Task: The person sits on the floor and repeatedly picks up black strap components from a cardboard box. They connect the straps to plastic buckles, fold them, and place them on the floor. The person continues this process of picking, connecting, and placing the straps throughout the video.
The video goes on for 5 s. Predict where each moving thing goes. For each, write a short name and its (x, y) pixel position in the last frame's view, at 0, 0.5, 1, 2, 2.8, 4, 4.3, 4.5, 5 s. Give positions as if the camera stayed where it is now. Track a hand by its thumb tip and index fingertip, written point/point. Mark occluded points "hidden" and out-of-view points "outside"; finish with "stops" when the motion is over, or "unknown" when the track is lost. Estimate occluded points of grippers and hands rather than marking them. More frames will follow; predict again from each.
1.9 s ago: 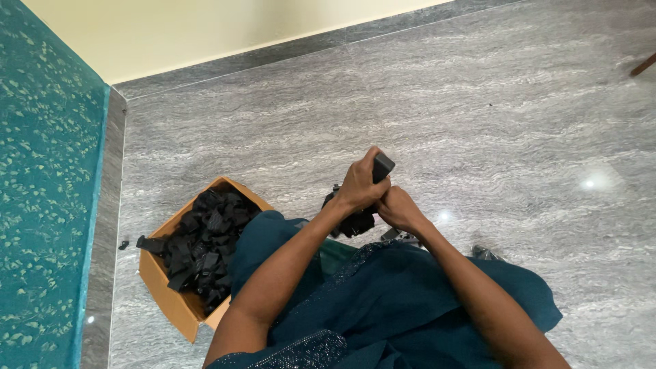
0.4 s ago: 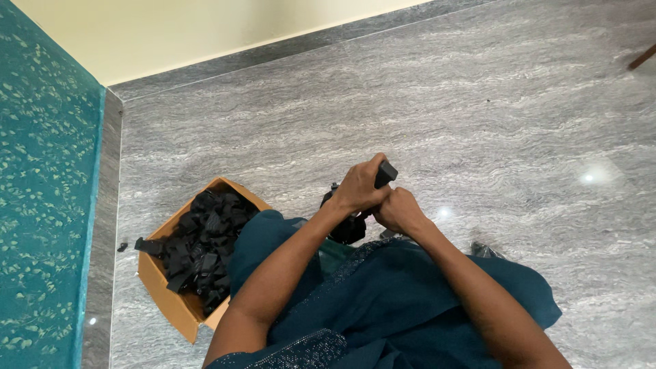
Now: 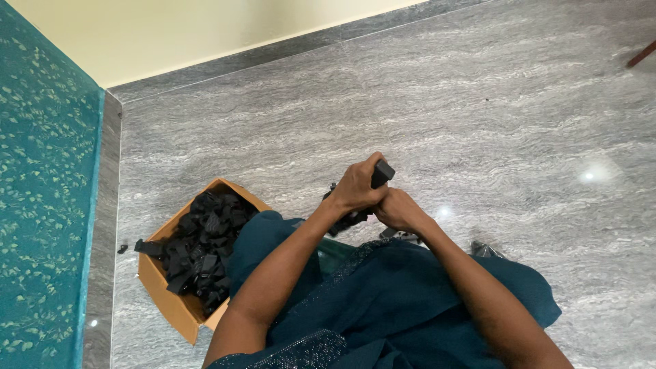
black head strap with phone clamp: (366, 197) (367, 194) (366, 197) (365, 192) (363, 192) (360, 193) (359, 190) (359, 192) (332, 165)
left hand: (386, 185)/(385, 168) (386, 186)/(386, 166) (385, 186)/(385, 170) (386, 179)/(381, 162) (384, 178)/(378, 166) (378, 179)/(374, 167) (377, 175)/(374, 164) (377, 178)/(375, 166) (341, 149)/(334, 134)
right hand: (374, 204)/(379, 208) (374, 204)/(381, 205) (375, 206)/(381, 209) (377, 196)/(385, 197) (375, 198)/(383, 194) (365, 201)/(380, 204) (366, 201)/(380, 204) (364, 204)/(382, 210) (384, 187)/(397, 179)

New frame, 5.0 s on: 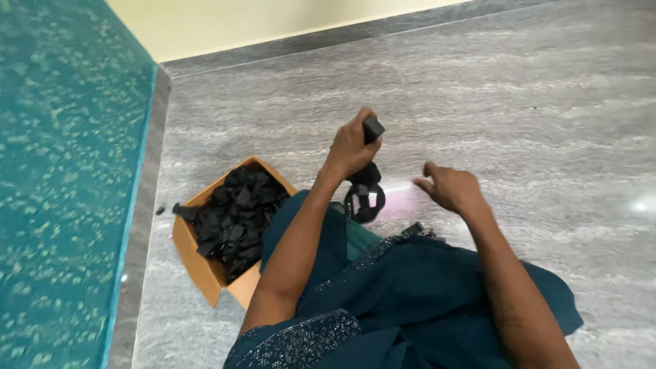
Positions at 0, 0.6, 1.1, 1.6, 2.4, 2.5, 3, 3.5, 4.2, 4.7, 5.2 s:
black head strap with phone clamp: (367, 152) (220, 204) hidden hidden hidden hidden hidden hidden hidden hidden hidden
black head strap with phone clamp: (365, 202) (365, 202) (365, 202) (365, 202) (356, 173) (363, 167) (388, 132) (459, 174) (401, 209) (377, 174) (352, 185)
left hand: (379, 137)/(373, 121) (234, 193)/(222, 189) (257, 206)/(224, 197) (366, 215)/(368, 198) (365, 211)/(371, 205) (368, 198)/(368, 194) (381, 145)/(391, 130) (381, 188)/(400, 167) (419, 136)/(427, 133) (385, 114)/(412, 114) (384, 123)/(412, 132)
right hand: (416, 181)/(430, 175) (452, 177)/(461, 173) (432, 187)/(437, 183) (423, 185)/(428, 181) (420, 185)/(426, 180) (418, 183)/(425, 179) (406, 186)/(410, 153) (448, 152)/(458, 143) (430, 168)/(434, 157) (433, 174)/(429, 166) (413, 184)/(409, 176)

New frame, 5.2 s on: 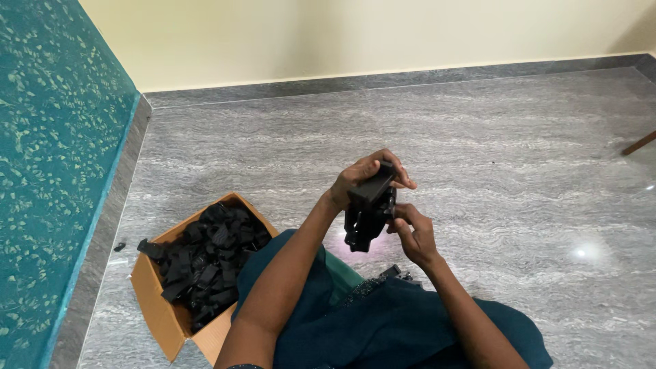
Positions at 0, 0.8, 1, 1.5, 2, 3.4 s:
black head strap with phone clamp: (370, 206) (398, 213) (399, 214) (406, 200) (398, 212) (400, 210)
left hand: (374, 161)/(398, 171) (417, 192)/(425, 179) (406, 212)/(427, 171) (421, 187)/(392, 184) (389, 203)/(411, 182) (400, 204)/(402, 182)
right hand: (396, 220)/(391, 212) (404, 204)/(400, 202) (412, 205)/(409, 199) (404, 198)/(410, 197) (401, 207)/(401, 204) (408, 202)/(408, 197)

